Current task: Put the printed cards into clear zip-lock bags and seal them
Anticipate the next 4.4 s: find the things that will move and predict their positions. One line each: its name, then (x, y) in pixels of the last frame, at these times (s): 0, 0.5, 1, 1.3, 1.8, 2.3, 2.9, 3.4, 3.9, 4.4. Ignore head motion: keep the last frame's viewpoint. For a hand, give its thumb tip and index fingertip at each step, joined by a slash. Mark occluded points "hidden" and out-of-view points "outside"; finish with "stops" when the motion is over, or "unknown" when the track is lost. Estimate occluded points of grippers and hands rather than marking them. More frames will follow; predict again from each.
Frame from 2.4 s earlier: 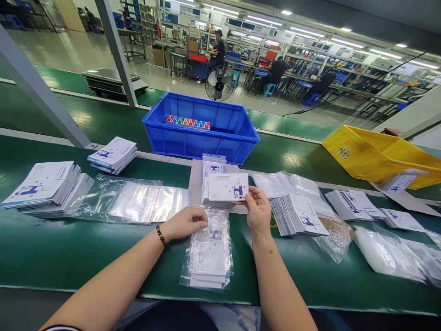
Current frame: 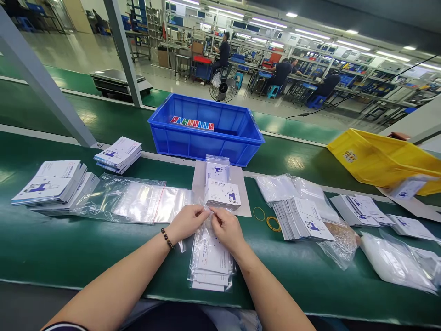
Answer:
white printed card: (223, 192) (223, 192) (223, 192) (223, 192) (226, 190) (229, 196) (213, 255) (211, 256) (214, 250) (214, 250)
clear zip-lock bag: (195, 232) (202, 237) (207, 234) (203, 247) (210, 249) (212, 249) (213, 249) (211, 251) (214, 244) (214, 244)
clear zip-lock bag: hidden hidden hidden hidden hidden hidden hidden hidden (174, 205) (197, 226)
left hand: (210, 212)/(202, 222) (211, 212)/(207, 220) (207, 211)/(200, 219) (206, 213)/(208, 214) (205, 219)/(202, 224) (209, 221)/(208, 226) (215, 219)/(213, 215) (213, 218)/(210, 223) (182, 205)/(176, 209) (205, 209)/(198, 220)
right hand: (213, 216)/(206, 209) (210, 218)/(209, 221) (212, 214)/(212, 210) (216, 218)/(211, 222) (234, 200)/(232, 194) (247, 196)/(248, 190) (220, 222)/(217, 218) (218, 219)/(218, 225) (226, 209)/(222, 205) (208, 217)/(205, 210)

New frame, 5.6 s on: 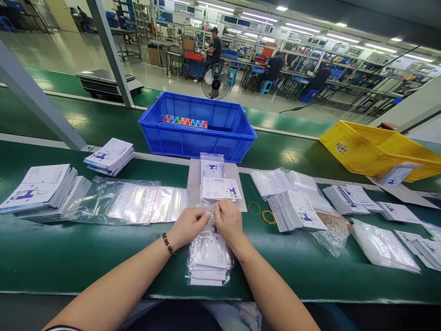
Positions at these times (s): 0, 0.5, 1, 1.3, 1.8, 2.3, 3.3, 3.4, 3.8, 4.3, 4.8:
white printed card: (221, 188) (221, 188) (222, 188) (223, 204) (207, 251) (208, 251) (209, 250) (211, 249) stops
clear zip-lock bag: (207, 237) (204, 244) (209, 244) (208, 245) (207, 246) (208, 246) (209, 246) (211, 245) (211, 241) (211, 241) hidden
clear zip-lock bag: hidden hidden hidden hidden hidden hidden hidden hidden (170, 204) (199, 223) (202, 237)
left hand: (207, 213)/(199, 223) (203, 216)/(205, 214) (207, 222)/(205, 226) (209, 221)/(208, 225) (212, 216)/(210, 209) (208, 215)/(207, 219) (208, 214)/(206, 219) (207, 213)/(206, 216) (177, 204)/(171, 209) (199, 207)/(190, 218) (205, 206)/(200, 218)
right hand: (215, 206)/(213, 213) (214, 217)/(214, 223) (238, 190)/(245, 183) (239, 193)/(238, 192) (216, 220)/(213, 216) (213, 216)/(214, 221) (214, 215)/(214, 221) (215, 213)/(215, 219) (222, 204)/(217, 201) (208, 210)/(204, 202) (205, 214)/(201, 212)

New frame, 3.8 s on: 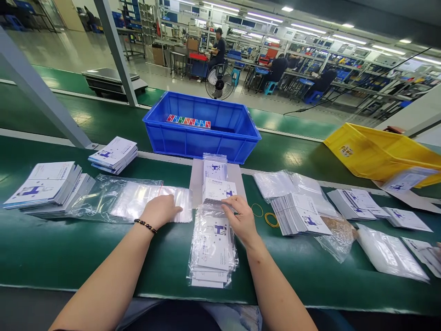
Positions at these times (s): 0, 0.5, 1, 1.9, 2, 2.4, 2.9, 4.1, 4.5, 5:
white printed card: (220, 189) (220, 189) (220, 189) (220, 189) (220, 189) (222, 190) (222, 190) (211, 252) (220, 249) (213, 246)
clear zip-lock bag: (172, 204) (201, 223) (204, 238) (209, 242) (207, 245) (205, 247) (211, 247) (210, 248) (218, 240) (213, 241)
left hand: (179, 204)/(173, 209) (202, 207)/(193, 219) (208, 207)/(203, 219) (206, 215)/(209, 213) (205, 218)/(204, 221) (205, 217)/(202, 221) (212, 218)/(213, 200) (214, 216)/(214, 212) (213, 215)/(209, 215) (210, 208)/(203, 215)
right hand: (225, 205)/(220, 202) (210, 211)/(206, 203) (207, 215)/(203, 213) (216, 218)/(212, 223) (218, 223)/(221, 229) (234, 196)/(232, 192) (234, 195)/(236, 194) (218, 222)/(218, 226) (221, 215)/(217, 205) (221, 212)/(220, 214)

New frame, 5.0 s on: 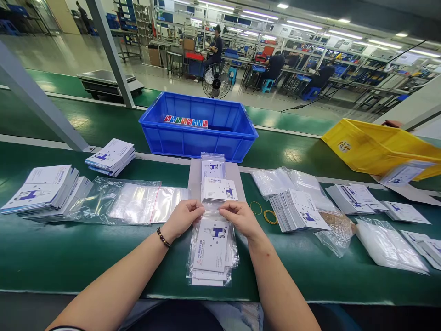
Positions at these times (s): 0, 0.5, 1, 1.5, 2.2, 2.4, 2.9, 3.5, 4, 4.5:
clear zip-lock bag: hidden hidden hidden hidden (171, 204) (170, 203) (186, 227) (194, 232) (197, 231) (203, 244)
left hand: (208, 208)/(202, 214) (207, 206)/(204, 212) (206, 206)/(202, 209) (208, 211)/(206, 213) (180, 207)/(173, 209) (176, 204)/(174, 209) (198, 204)/(190, 217) (201, 205)/(195, 215) (196, 198)/(192, 209) (196, 214)/(192, 219)
right hand: (219, 211)/(218, 213) (216, 211)/(217, 214) (217, 210)/(220, 215) (215, 211)/(214, 216) (190, 259)/(192, 223) (190, 253)/(193, 221) (202, 206)/(196, 199) (204, 209)/(201, 217) (202, 211)/(199, 208) (220, 211)/(220, 211)

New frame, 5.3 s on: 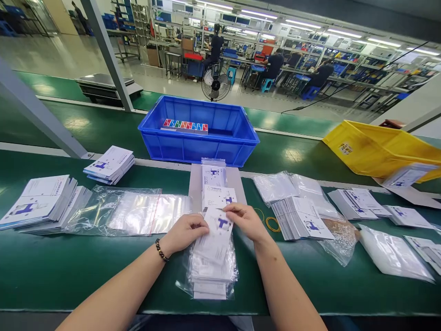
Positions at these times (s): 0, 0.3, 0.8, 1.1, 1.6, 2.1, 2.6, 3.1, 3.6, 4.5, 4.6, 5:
white printed card: (214, 234) (205, 261) (208, 261) (210, 264) (210, 269) (205, 316) hidden hidden hidden hidden hidden hidden
clear zip-lock bag: (205, 258) (205, 256) (208, 256) (210, 258) (210, 263) (205, 309) hidden hidden hidden hidden hidden hidden
pile of bagged cards: (212, 268) (212, 268) (212, 268) (212, 268) (211, 264) (205, 308) (226, 271) (224, 260) (224, 256) (215, 169) (215, 170) (212, 171)
left hand: (209, 227)/(208, 233) (210, 224)/(209, 216) (209, 225)/(206, 229) (211, 226)/(209, 228) (188, 325)/outside (187, 322)/(199, 322) (217, 313)/(220, 296) (210, 265)/(206, 235) (216, 267)/(216, 259) (212, 172)/(206, 163) (211, 175)/(206, 166) (208, 178)/(206, 167)
right hand: (226, 214)/(223, 215) (215, 229)/(215, 231) (214, 225)/(217, 229) (216, 225)/(216, 230) (211, 241)/(210, 232) (204, 277)/(207, 251) (234, 300)/(229, 270) (230, 277)/(252, 234) (221, 267)/(221, 248) (216, 176)/(219, 174) stops

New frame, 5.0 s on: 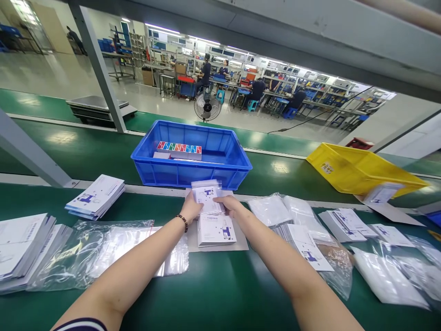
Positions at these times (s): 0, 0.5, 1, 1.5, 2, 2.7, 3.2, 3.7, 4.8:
pile of bagged cards: (207, 198) (213, 177) (219, 183) (219, 181) (214, 186) (212, 189) stops
clear zip-lock bag: hidden hidden hidden hidden hidden hidden hidden (163, 253) (196, 293)
left hand: (203, 205)/(201, 193) (209, 191)/(204, 178) (214, 188)/(207, 173) (212, 181)/(211, 176) (210, 174)/(202, 172) (198, 176)/(197, 173) (209, 187)/(214, 177) (169, 255)/(164, 262) (212, 261)/(205, 276)
right hand: (211, 200)/(213, 199) (215, 198)/(216, 186) (223, 190)/(231, 174) (221, 188)/(219, 177) (222, 175)/(224, 171) (230, 173)/(228, 174) (236, 192)/(239, 182) (234, 247)/(227, 245) (214, 264)/(214, 276)

